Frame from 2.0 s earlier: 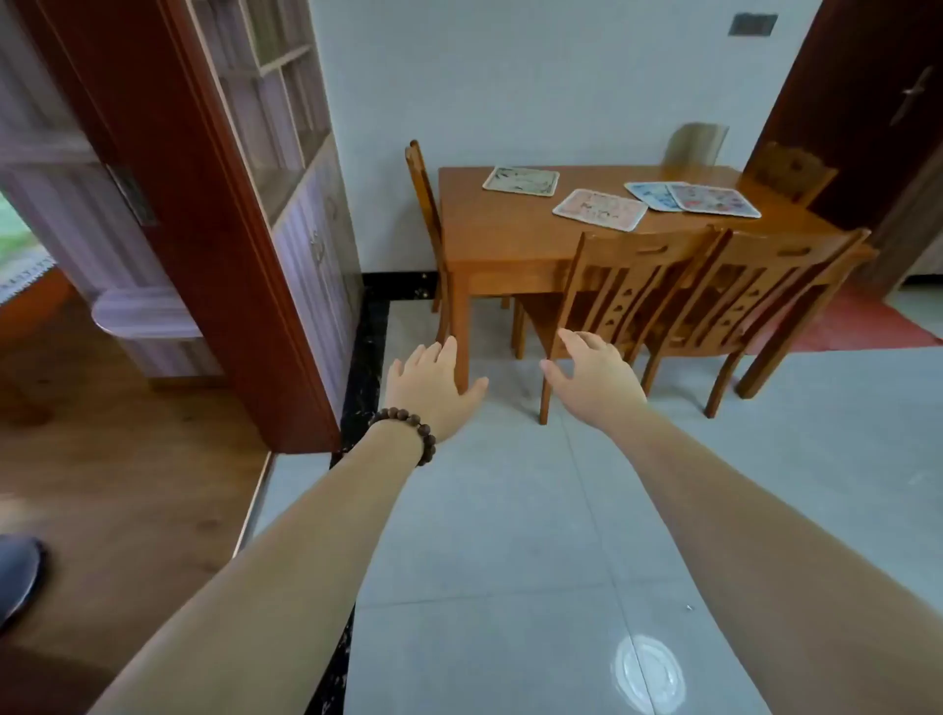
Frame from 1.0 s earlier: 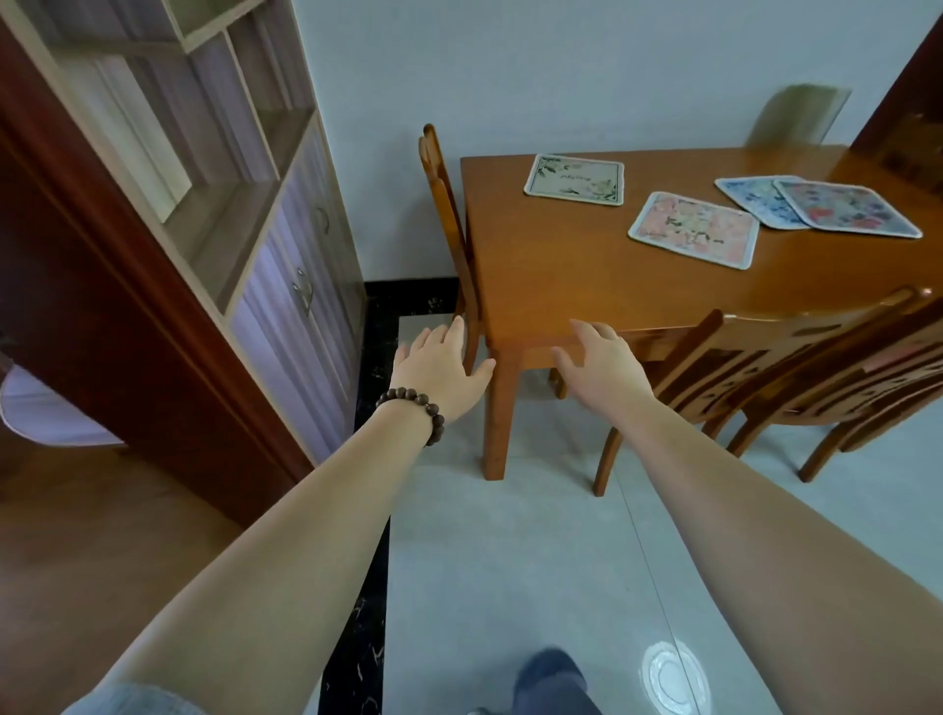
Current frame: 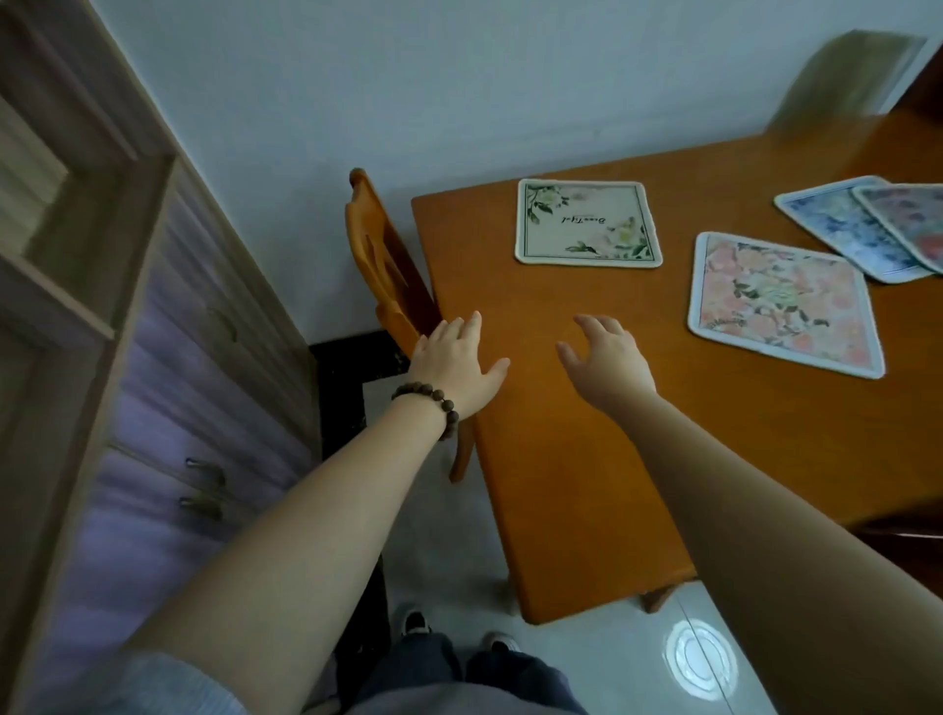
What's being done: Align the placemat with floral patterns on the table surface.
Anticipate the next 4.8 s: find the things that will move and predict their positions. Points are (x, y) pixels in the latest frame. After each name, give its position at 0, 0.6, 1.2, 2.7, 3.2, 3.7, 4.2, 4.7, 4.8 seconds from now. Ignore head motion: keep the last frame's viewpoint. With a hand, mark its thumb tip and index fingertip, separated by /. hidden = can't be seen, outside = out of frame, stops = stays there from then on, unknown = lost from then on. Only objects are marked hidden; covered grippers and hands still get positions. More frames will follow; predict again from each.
cream placemat with white flowers and 'Beautiful' lettering: (586, 223) (586, 223) (586, 223) (544, 241) (525, 246) (522, 240) (515, 241) stops
left hand: (507, 353)/(472, 305) (502, 257)/(499, 223) (517, 236)/(518, 205) (518, 223)/(504, 202) (496, 231)/(481, 207) (484, 246)/(468, 233) (467, 242)/(460, 241) (490, 234)/(497, 207) (495, 232)/(506, 204)
right hand: (559, 338)/(579, 311) (530, 257)/(559, 246) (547, 245)/(575, 238) (570, 251)/(606, 245) (534, 263)/(581, 262) (546, 259)/(582, 253) (539, 256)/(569, 245) (498, 267)/(550, 280) (490, 267)/(542, 285)

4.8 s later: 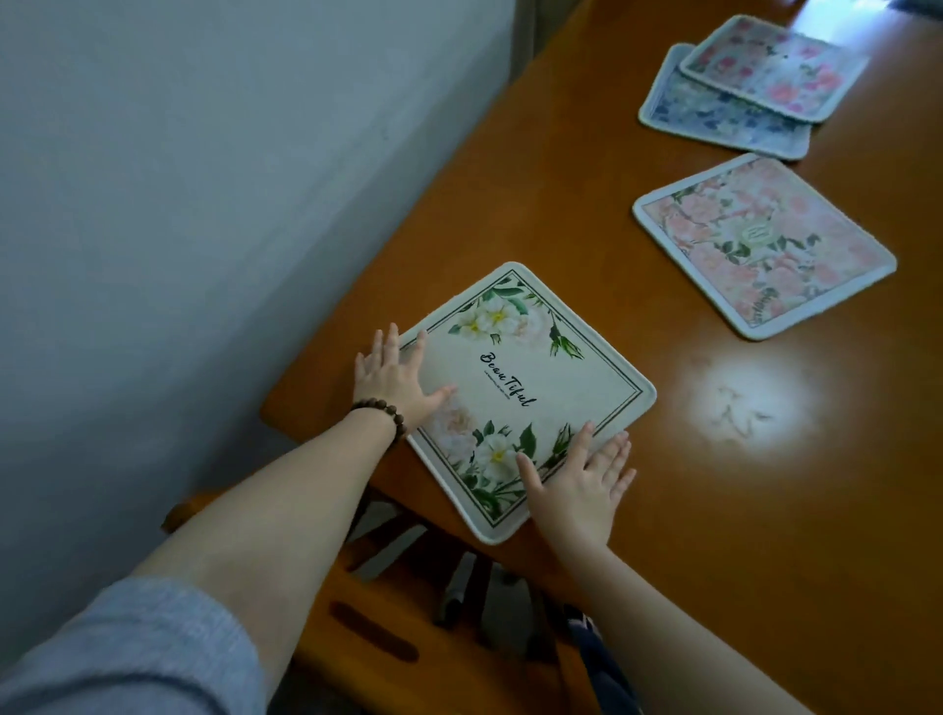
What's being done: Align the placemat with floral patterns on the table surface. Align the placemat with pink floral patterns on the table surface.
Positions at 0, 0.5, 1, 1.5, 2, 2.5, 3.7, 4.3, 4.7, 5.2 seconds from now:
cream placemat with white flowers and 'Beautiful' lettering: (507, 388) (504, 377) (506, 383) (491, 413) (490, 410) (489, 411) (499, 407) stops
left hand: (452, 382)/(419, 327) (442, 414)/(413, 357) (424, 490)/(410, 388) (392, 506)/(389, 401) (394, 501)/(388, 394) (388, 496)/(386, 395) (736, 521)/(713, 441) outside outside outside
right hand: (518, 451)/(596, 419) (536, 437)/(591, 381) (507, 490)/(582, 429) (477, 562)/(558, 474) (482, 556)/(561, 468) (480, 548)/(559, 471) (806, 556)/(860, 531) outside outside outside

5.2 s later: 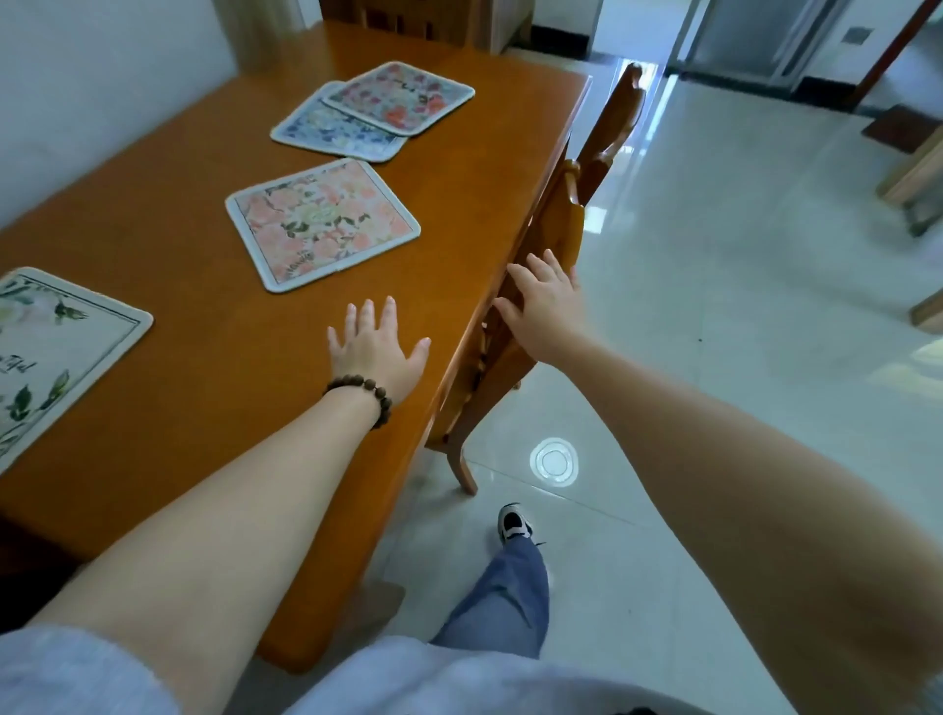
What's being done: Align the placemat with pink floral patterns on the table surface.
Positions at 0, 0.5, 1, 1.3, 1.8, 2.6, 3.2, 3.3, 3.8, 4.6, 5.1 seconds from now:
pink floral placemat: (323, 220) (323, 220) (323, 220) (323, 220) (325, 218) (328, 237) (365, 271) (369, 272) (372, 267) (364, 258) (365, 260)
left hand: (425, 335)/(386, 295) (425, 245)/(383, 227) (399, 245)/(351, 234) (386, 235)/(337, 233) (346, 240)/(300, 241) (326, 256)/(280, 265) (387, 301)/(347, 317) (392, 304)/(362, 322) (411, 312)/(366, 322) (458, 297)/(418, 300) (377, 294)/(325, 285)
right hand: (494, 292)/(508, 259) (467, 189)/(467, 168) (426, 190)/(419, 173) (416, 198)/(403, 187) (397, 203)/(384, 187) (387, 219)/(379, 191) (430, 242)/(411, 217) (435, 242)/(416, 217) (465, 266)/(441, 226) (449, 212)/(420, 208) (434, 259)/(430, 220)

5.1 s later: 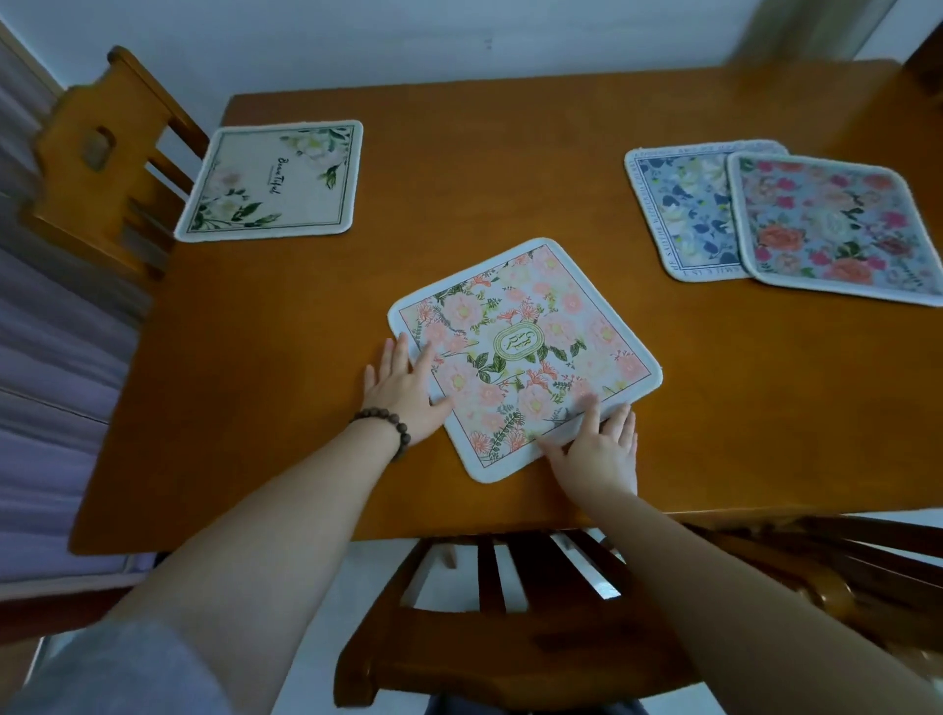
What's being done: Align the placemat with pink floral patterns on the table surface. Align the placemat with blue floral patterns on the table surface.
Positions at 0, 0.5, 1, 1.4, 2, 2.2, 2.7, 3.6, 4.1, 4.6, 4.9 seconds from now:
pink floral placemat: (519, 345) (516, 345) (508, 359) (522, 379) (528, 394) (526, 395) (518, 401) (511, 403) stops
left hand: (453, 393)/(431, 337) (469, 345)/(432, 288) (456, 396)/(411, 339) (476, 466)/(419, 401) (485, 504)/(424, 454) (487, 524)/(429, 433) (476, 525)/(431, 438) (478, 517)/(429, 432) (608, 440)/(577, 368) (737, 427)/(693, 353) (811, 403)/(755, 340)
right hand: (538, 429)/(602, 389) (528, 430)/(603, 387) (562, 429)/(603, 368) (582, 445)/(611, 394) (584, 490)/(622, 408) (584, 514)/(625, 411) (586, 514)/(611, 417) (581, 500)/(627, 415) (735, 444)/(804, 391) outside outside

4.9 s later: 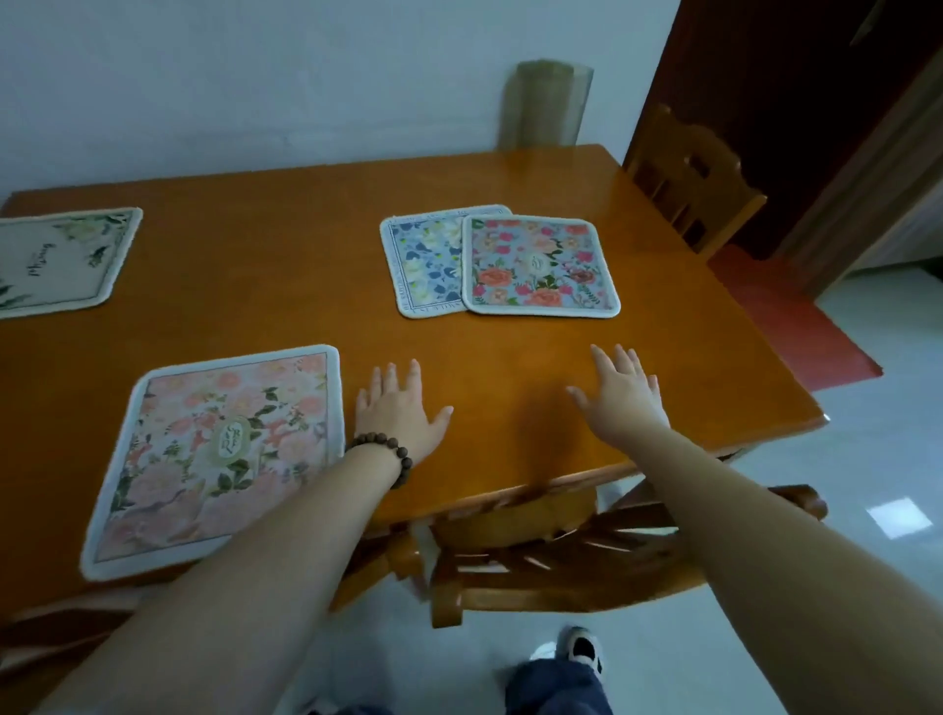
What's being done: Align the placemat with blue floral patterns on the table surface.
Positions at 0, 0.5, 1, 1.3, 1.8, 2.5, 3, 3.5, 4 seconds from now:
light blue placemat with pink and red roses: (538, 264) (538, 264) (538, 264) (536, 262) (536, 272) (534, 328) (539, 372) (543, 380) (539, 392)
left hand: (448, 400)/(410, 354) (528, 351)/(479, 318) (507, 314)/(468, 286) (503, 296)/(466, 271) (518, 314)/(479, 289) (517, 389)/(476, 363) (527, 449)/(483, 431) (528, 494)/(474, 413) (522, 503)/(478, 418)
right hand: (568, 380)/(597, 338) (613, 343)/(623, 307) (600, 311)/(614, 283) (588, 298)/(602, 275) (575, 304)/(594, 282) (585, 372)/(600, 336) (602, 425)/(610, 381) (605, 450)/(619, 384) (610, 473)/(614, 397)

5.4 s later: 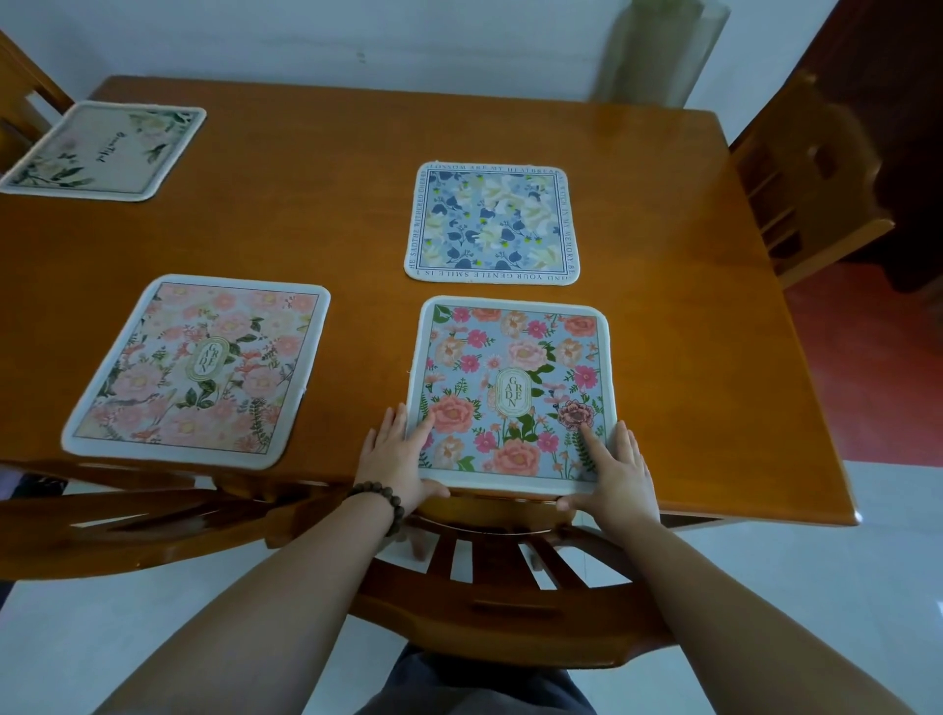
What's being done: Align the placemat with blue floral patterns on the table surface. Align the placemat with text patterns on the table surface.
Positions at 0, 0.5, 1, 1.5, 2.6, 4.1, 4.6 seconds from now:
left hand: (453, 486)/(428, 404) (464, 449)/(441, 396) (633, 441)/(612, 388) (883, 467)/(845, 410) (927, 173)/(874, 144) (659, 181)/(626, 197) (576, 215)/(541, 249)
right hand: (554, 497)/(588, 417) (567, 479)/(608, 417) (729, 477)/(758, 454) outside outside (639, 142)/(610, 143) (571, 181)/(536, 162)

